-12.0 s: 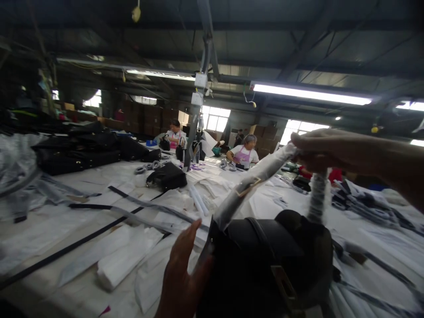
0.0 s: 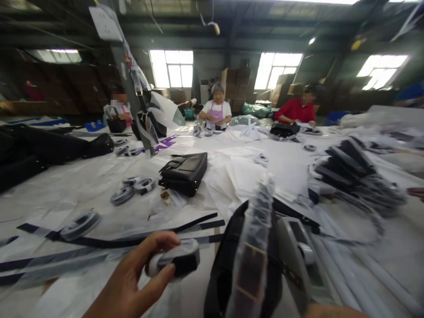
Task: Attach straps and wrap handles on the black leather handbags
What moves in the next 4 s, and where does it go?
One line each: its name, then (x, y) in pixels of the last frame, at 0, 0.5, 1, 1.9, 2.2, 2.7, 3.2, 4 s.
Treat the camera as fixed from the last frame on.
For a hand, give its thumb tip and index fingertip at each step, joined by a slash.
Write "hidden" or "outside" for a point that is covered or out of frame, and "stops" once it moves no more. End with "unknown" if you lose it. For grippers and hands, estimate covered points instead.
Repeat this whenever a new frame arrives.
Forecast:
black leather handbag with wrapped handle: (246, 265) (246, 265) (239, 281) (240, 280) (241, 280) (226, 285) (193, 296) (194, 283)
coiled strap in plastic wrap: (176, 259) (231, 298) outside (317, 265) (314, 256) (244, 241) (190, 266) (176, 267)
bunch of white foam wrapping sheets: hidden hidden hidden hidden hidden hidden (254, 226) (244, 225)

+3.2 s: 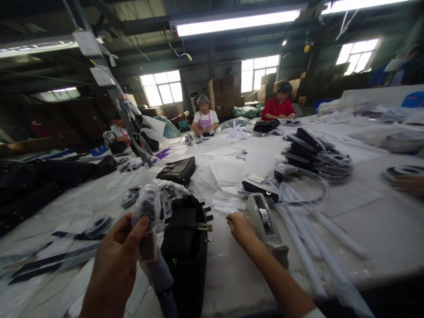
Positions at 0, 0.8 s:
right hand: (230, 222)/(226, 222) (219, 215)/(218, 205)

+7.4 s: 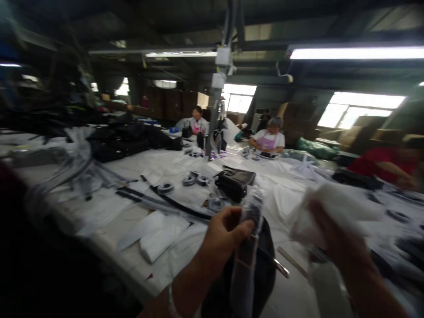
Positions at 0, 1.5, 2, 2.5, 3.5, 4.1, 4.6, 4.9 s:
black leather handbag with wrapped handle: (248, 269) hidden hidden (221, 245) (311, 305) (308, 299) (290, 301) (292, 308)
coiled strap in plastic wrap: hidden hidden hidden hidden (286, 233) (286, 237) (274, 233) (280, 230)
brown cardboard strip: (293, 261) (293, 261) (293, 261) (293, 261) (293, 261) (290, 256) (292, 250) (305, 250)

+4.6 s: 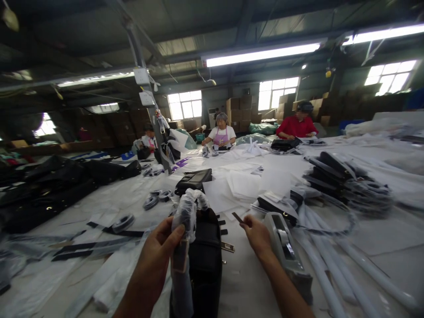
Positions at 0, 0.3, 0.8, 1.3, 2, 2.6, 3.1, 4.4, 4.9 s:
black leather handbag with wrapped handle: (200, 263) (200, 267) (201, 281) (197, 285) (194, 285) (197, 288) (200, 292) (210, 271) (210, 264)
coiled strap in plastic wrap: (189, 218) (191, 214) (197, 216) (196, 216) (192, 220) (200, 222) (203, 225) (201, 220) (198, 221)
brown cardboard strip: (240, 220) (223, 218) hidden hidden (197, 237) hidden hidden hidden hidden
left hand: (187, 223)/(185, 216) (190, 223)/(189, 216) (197, 231)/(196, 220) (195, 232)/(193, 219) (188, 237)/(185, 228) (187, 248)/(191, 234) (187, 252)/(193, 236) (198, 243)/(191, 232) (194, 241)/(187, 232)
right hand: (241, 221)/(242, 223) (226, 220)/(223, 223) (196, 226)/(191, 228) (192, 229)/(188, 228) (207, 230)/(194, 230) (191, 244)/(190, 229) (194, 245)/(197, 241) (277, 240)/(273, 233) (299, 256)/(294, 260)

